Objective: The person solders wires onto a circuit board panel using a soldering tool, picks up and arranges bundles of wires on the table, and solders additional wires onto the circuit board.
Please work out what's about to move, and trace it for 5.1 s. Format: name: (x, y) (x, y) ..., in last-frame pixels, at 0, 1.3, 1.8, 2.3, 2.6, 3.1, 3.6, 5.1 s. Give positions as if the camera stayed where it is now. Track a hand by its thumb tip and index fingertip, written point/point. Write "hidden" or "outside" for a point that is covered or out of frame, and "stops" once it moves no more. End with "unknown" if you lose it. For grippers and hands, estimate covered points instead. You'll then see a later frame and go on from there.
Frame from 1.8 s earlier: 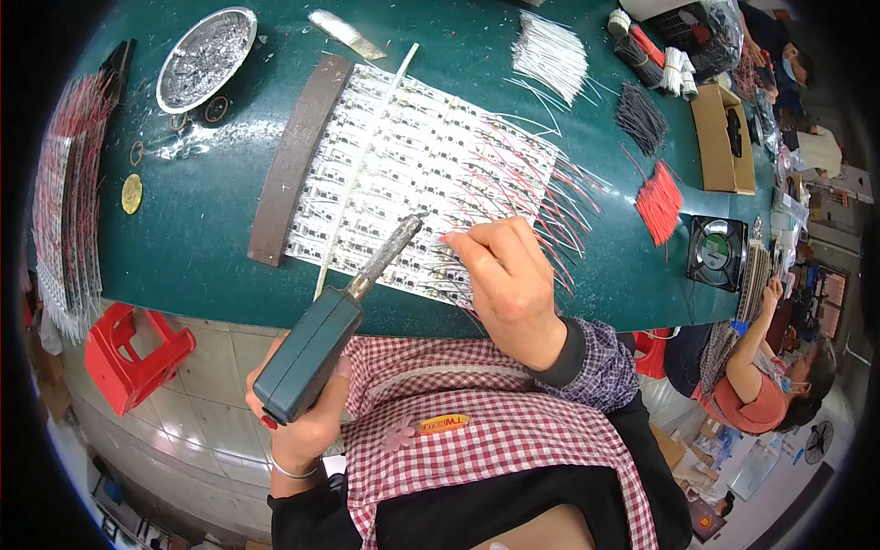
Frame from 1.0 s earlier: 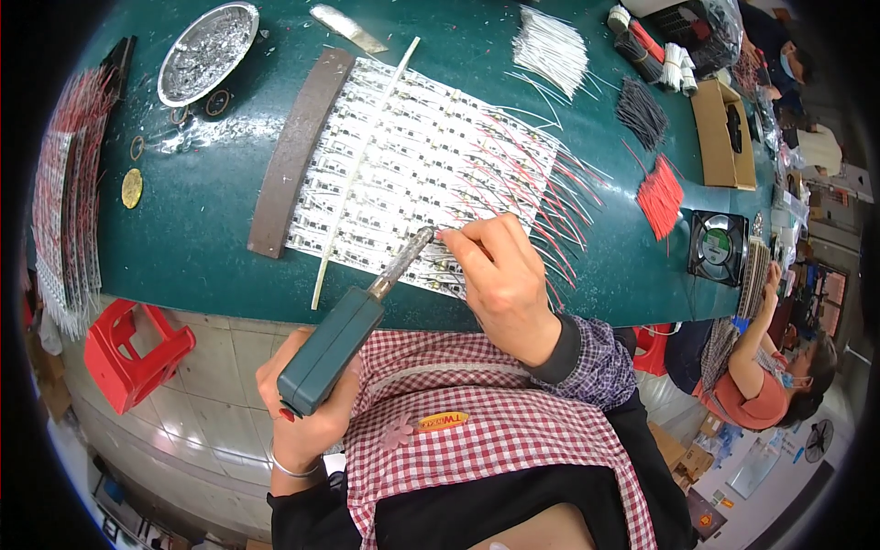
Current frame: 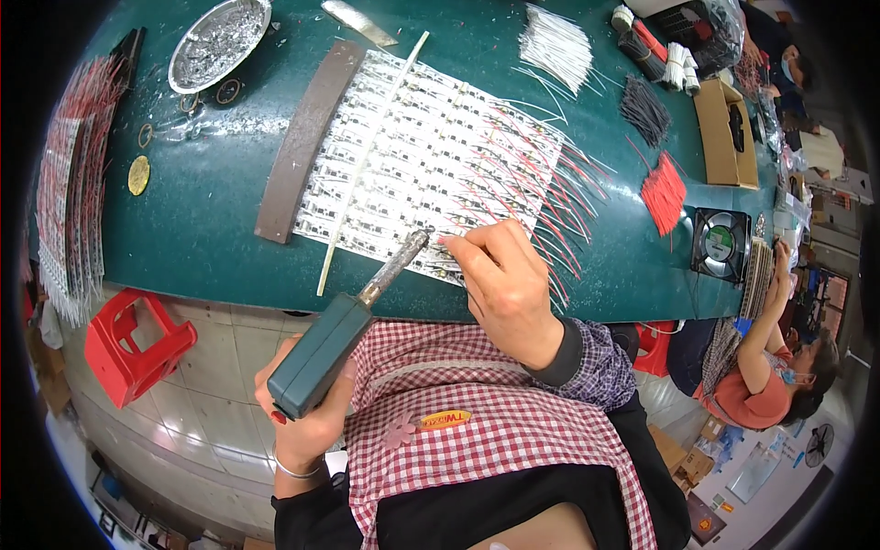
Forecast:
dark green soldering gun: (330, 344) (318, 353) (331, 353) (327, 357) (318, 363) (328, 365) (331, 361) (286, 287)
left hand: (345, 368)/(334, 346) (340, 375)/(326, 353) (345, 379)/(335, 359) (347, 379)/(336, 362) (342, 381)/(326, 362) (345, 388)/(332, 369) (345, 387)/(334, 372) (320, 317)/(294, 281)
right hand: (466, 259)/(452, 242) (461, 276)/(453, 266) (457, 269)/(446, 257) (460, 268)/(446, 255) (460, 266)/(446, 255) (454, 279)/(445, 269) (453, 278)/(443, 268) (628, 125)/(627, 122)

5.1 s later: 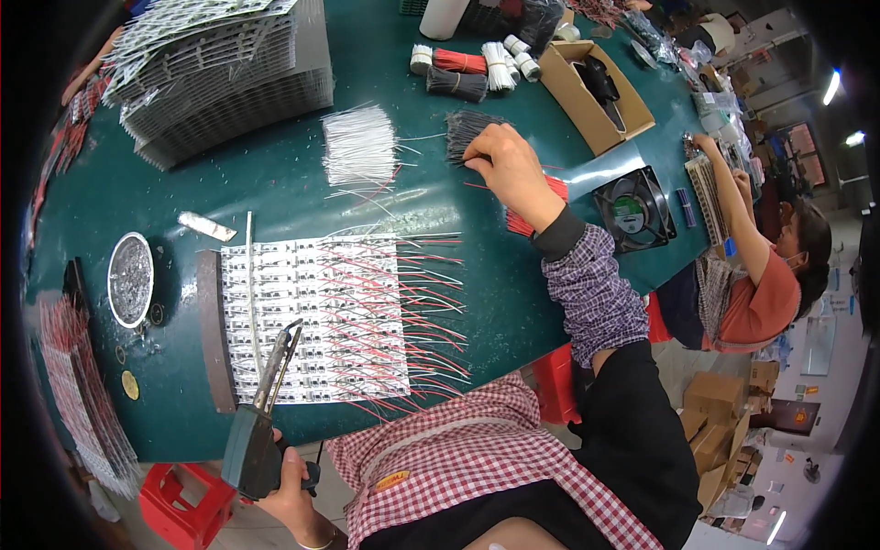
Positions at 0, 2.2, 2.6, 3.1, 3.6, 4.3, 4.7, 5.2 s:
dark green soldering gun: (256, 437) (276, 381) (247, 403) (117, 396) (260, 384) (241, 392) (119, 485) (163, 385)
left hand: (287, 450)/(260, 431) (300, 399)/(283, 390) (281, 414)/(252, 407) (142, 400)/(130, 397) (289, 402)/(269, 388) (272, 406)/(251, 395) (128, 446)/(120, 441) (174, 399)/(185, 393)
right hand: (475, 161)/(472, 158) (347, 277)/(348, 271) (346, 277)/(347, 271) (343, 273)/(347, 268) (339, 277)/(341, 270) (339, 273)/(343, 268) (337, 274)/(341, 269) (346, 265)/(348, 261)

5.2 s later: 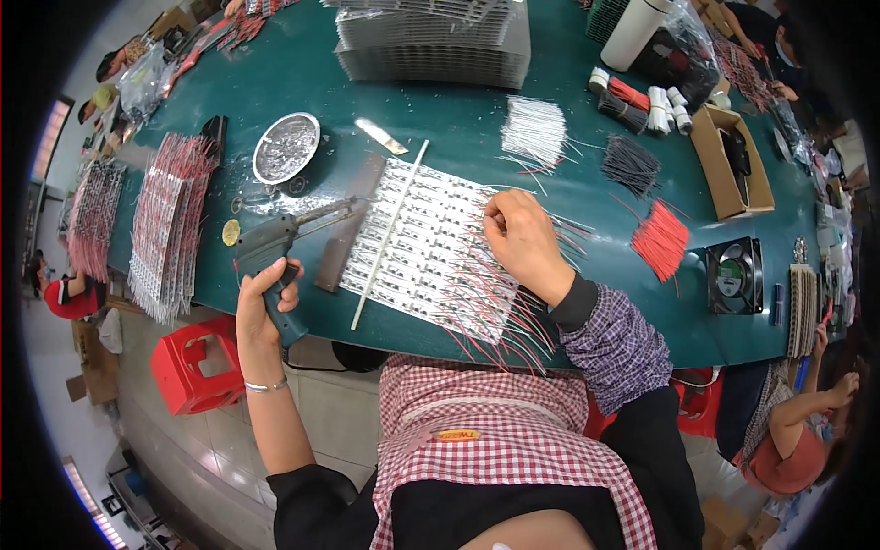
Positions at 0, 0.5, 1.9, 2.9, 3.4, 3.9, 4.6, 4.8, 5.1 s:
long thin white strip: (388, 234) (388, 234) (367, 372) (370, 364) (372, 360) (381, 321) (401, 255) (404, 245) (411, 242)
left hand: (277, 259)/(288, 260) (292, 244)/(291, 264) (351, 450)/(355, 444) (353, 436)/(360, 432) (354, 431)/(362, 427) (358, 400)/(366, 397) (368, 332)/(369, 325) (369, 325)/(371, 319) (377, 325)/(377, 317)
right hand: (492, 219)/(495, 217) (473, 271)/(476, 223) (463, 284)/(468, 222) (464, 284)/(470, 225) unknown

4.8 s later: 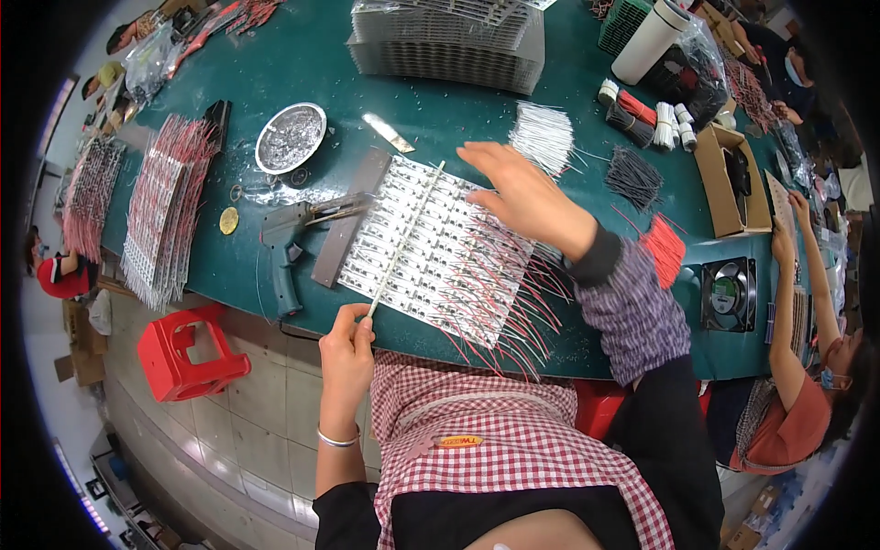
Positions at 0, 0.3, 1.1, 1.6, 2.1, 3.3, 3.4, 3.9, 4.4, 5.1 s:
long thin white strip: (404, 241) (411, 238) (436, 242) (423, 233) (440, 231) (433, 228) (430, 229) (399, 235) (403, 214) (403, 214)
left hand: (364, 320)/(367, 313) (373, 320)/(373, 312) (405, 320)/(404, 293) (392, 313)/(393, 279) (395, 304)/(415, 256) (399, 278)/(399, 270) (394, 286)/(391, 278) (363, 308)/(358, 295) (379, 312)/(392, 281) (392, 311)/(402, 268)
right hand: (475, 200)/(463, 154) (455, 193)/(431, 161) (464, 203)/(454, 185) (460, 172)/(453, 168) (457, 191)/(459, 186) (485, 222)/(475, 212) (476, 236)/(461, 222) (479, 278)/(462, 243) (435, 339)/(414, 299) (463, 327)/(447, 287)

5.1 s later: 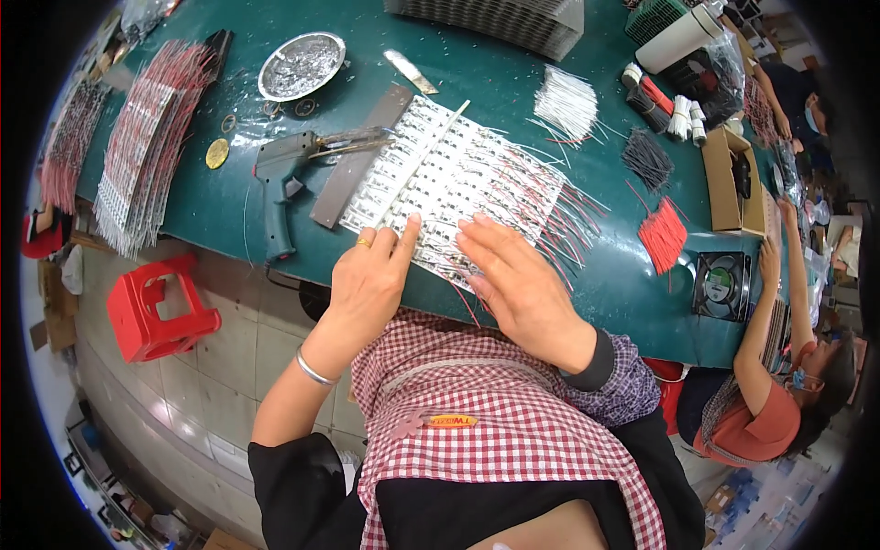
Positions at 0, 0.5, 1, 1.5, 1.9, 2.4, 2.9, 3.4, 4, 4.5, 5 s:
dark green soldering gun: (285, 159) (285, 159) (285, 159) (285, 159) (285, 159) (285, 159) (273, 161) (212, 162) (177, 168) (202, 131) (231, 95)
single red wire: hidden (567, 143) (567, 143) (559, 146) (553, 149) (606, 159) hidden hidden hidden hidden hidden
small bunch of white wires: hidden hidden hidden hidden hidden hidden hidden (554, 118) (552, 115) (549, 114) (531, 104)
left hand: (393, 264)/(410, 216) (408, 240)/(421, 188) (436, 207)/(451, 150) (425, 195)/(461, 144) (256, 234)/(250, 199) (246, 224)/(234, 215) (262, 225)/(247, 210) (239, 226)/(220, 204) (194, 230)/(185, 202) (118, 270)/(118, 252) (202, 217)/(201, 185)
right hand: (475, 284)/(464, 239) (452, 261)/(452, 192) (470, 215)/(490, 148) (534, 170)/(544, 126) (556, 156)/(560, 140) (620, 172)/(630, 168) (563, 164)/(571, 142) (557, 130)/(559, 121) (558, 122)/(559, 113) (559, 122)/(558, 116) (529, 142)/(536, 135)

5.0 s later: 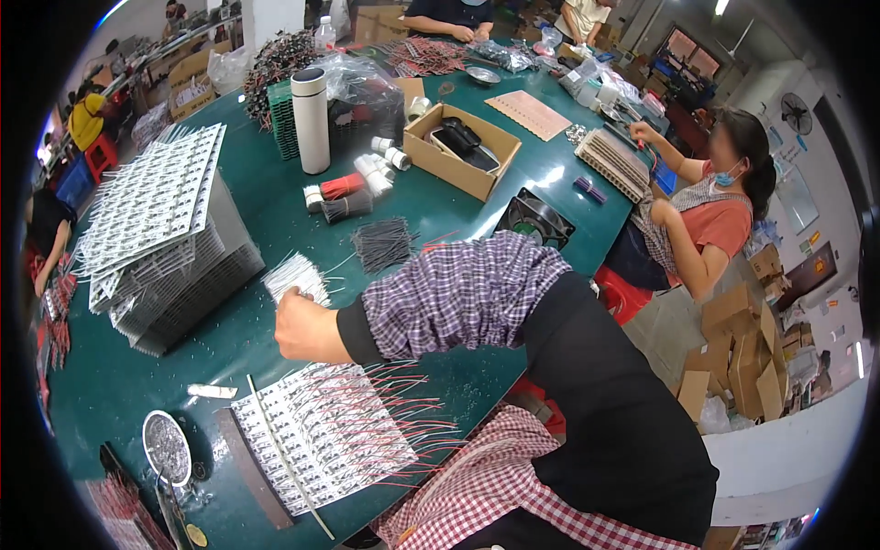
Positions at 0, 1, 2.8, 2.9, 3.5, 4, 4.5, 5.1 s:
dark green soldering gun: (176, 529) (223, 496) (259, 477) (259, 477) (259, 468) (251, 485) (265, 488) (267, 482)
small bunch of white wires: (282, 316) (288, 377) (290, 378) (290, 378) (289, 378) (288, 378) (294, 387) (293, 387)
left hand: outside (263, 513)/(246, 492) (302, 482)/(293, 484) (302, 483)/(293, 484) (299, 474)/(290, 476) (300, 495)/(274, 489) (309, 492)/(296, 493) (310, 489)/(297, 488)
right hand: (310, 340)/(308, 329) (306, 371)/(287, 374) (304, 377)/(284, 377) (304, 377)/(285, 377) (303, 380)/(283, 377) (301, 380)/(283, 378) (312, 389)/(285, 390) (311, 389)/(285, 389)

